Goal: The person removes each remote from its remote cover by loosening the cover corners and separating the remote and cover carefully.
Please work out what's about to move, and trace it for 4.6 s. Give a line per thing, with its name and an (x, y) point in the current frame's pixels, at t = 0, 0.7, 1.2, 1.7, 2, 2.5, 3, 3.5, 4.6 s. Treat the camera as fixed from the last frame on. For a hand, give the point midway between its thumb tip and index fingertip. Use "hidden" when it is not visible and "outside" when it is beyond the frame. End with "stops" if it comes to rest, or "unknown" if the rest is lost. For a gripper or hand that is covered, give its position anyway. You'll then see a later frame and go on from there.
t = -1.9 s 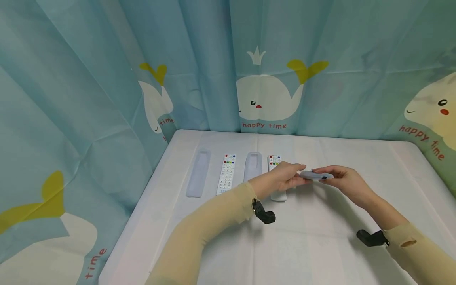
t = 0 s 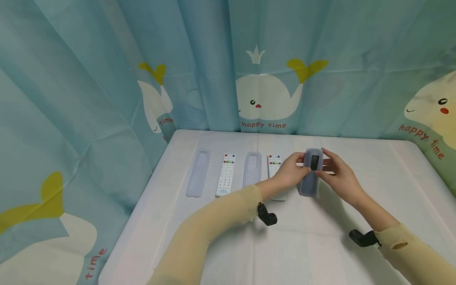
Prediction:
right hand: (320, 160) (320, 155) (323, 153) (324, 152) (321, 151) (320, 156) (322, 155) (322, 158) (321, 162)

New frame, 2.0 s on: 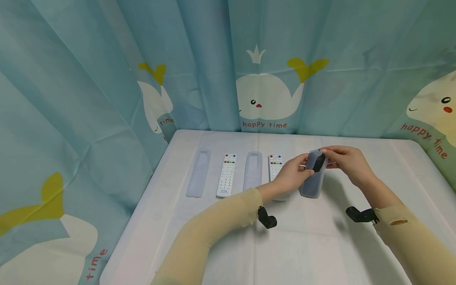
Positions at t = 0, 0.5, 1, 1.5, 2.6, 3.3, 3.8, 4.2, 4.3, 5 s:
left hand: (314, 163) (316, 164) (315, 164) (315, 164) (311, 153) (307, 164) (307, 169) (308, 167) (309, 168) (307, 172)
right hand: (322, 151) (321, 156) (323, 155) (323, 158) (322, 162) (326, 163) (325, 163) (325, 163) (326, 163) (324, 174)

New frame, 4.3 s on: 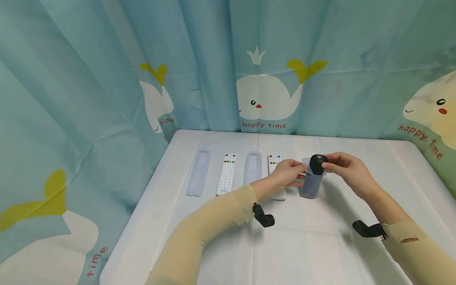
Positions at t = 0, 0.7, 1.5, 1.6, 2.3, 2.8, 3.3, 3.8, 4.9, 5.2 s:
black remote control: (314, 175) (312, 174) (313, 175) (314, 175) (313, 174) (316, 170) (314, 170) (319, 167) (314, 163) (315, 163)
translucent silicone remote cover: (311, 180) (310, 182) (311, 184) (310, 184) (310, 184) (313, 181) (311, 181) (314, 181) (305, 190) (309, 188)
left hand: (307, 167) (306, 171) (303, 177) (303, 178) (303, 176) (304, 169) (304, 166) (304, 173) (317, 182) (317, 180)
right hand: (324, 163) (323, 174) (324, 184) (324, 184) (316, 162) (321, 150) (320, 150) (325, 149) (318, 152) (320, 151)

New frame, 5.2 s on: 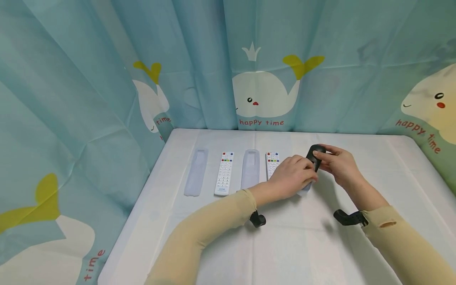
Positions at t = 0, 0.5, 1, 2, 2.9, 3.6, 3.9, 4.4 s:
left hand: (315, 178) (299, 170) (300, 171) (306, 176) (308, 181) (308, 183) (309, 187) (306, 183)

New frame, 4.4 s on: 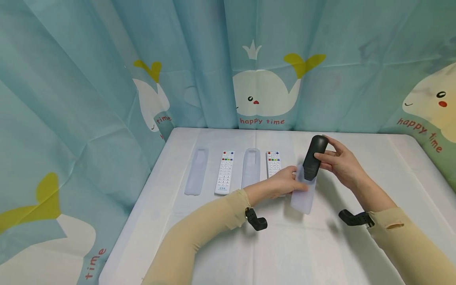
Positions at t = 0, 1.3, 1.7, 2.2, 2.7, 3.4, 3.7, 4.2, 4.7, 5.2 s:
black remote control: (314, 158) (319, 158) (339, 149) (331, 153) (330, 153) (332, 153) (332, 153) (332, 153) (335, 157) (335, 164)
right hand: (322, 145) (325, 148) (343, 140) (338, 143) (337, 146) (339, 148) (339, 149) (336, 151) (340, 161) (337, 168)

